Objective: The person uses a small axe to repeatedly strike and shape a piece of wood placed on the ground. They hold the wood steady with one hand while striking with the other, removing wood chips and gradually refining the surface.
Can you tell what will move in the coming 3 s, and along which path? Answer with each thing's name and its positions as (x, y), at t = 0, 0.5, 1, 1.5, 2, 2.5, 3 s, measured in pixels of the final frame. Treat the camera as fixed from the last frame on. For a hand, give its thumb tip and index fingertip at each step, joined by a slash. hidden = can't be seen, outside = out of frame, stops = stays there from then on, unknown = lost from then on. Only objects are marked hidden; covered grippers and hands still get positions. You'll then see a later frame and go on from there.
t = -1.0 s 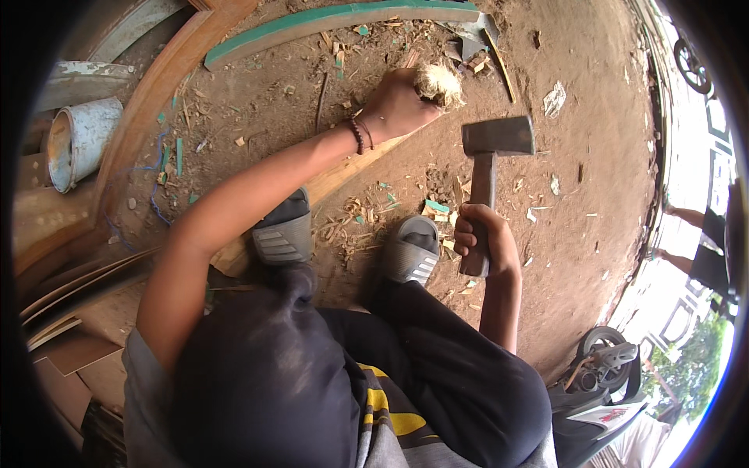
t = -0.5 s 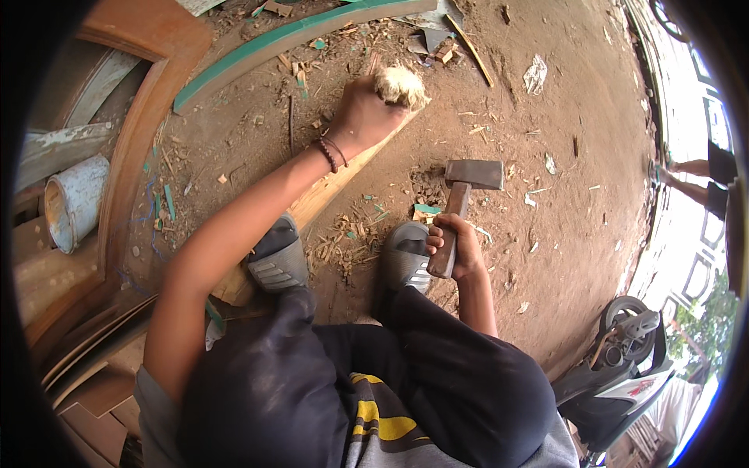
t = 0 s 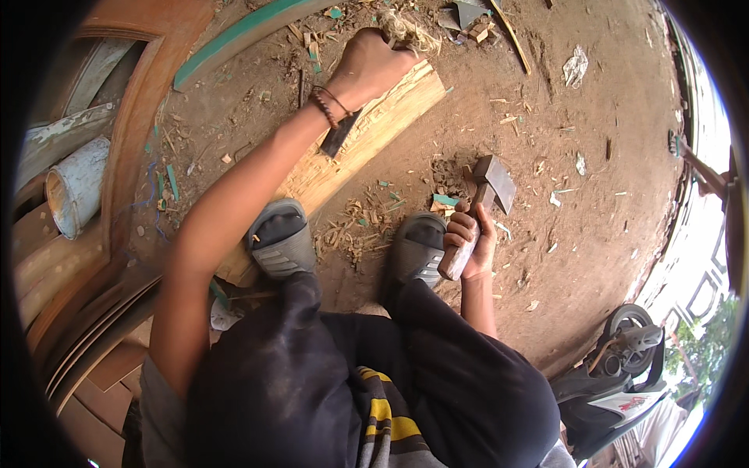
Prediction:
chisel with frayed wooden handle: (382, 64) (369, 61) (366, 65) (375, 67) (371, 65) (370, 76) (380, 80)
left hand: (410, 61)/(389, 76) (397, 42)/(394, 36) (377, 71)/(410, 47) (386, 72)/(415, 53) (385, 72)/(424, 47) (386, 85)/(419, 60) (402, 80)/(423, 60)
right hand: (481, 206)/(469, 207) (479, 205)/(463, 204) (474, 203)/(453, 203) (467, 202)/(444, 201) (465, 203)/(443, 202) (464, 206)/(440, 205) (462, 206)/(438, 205)

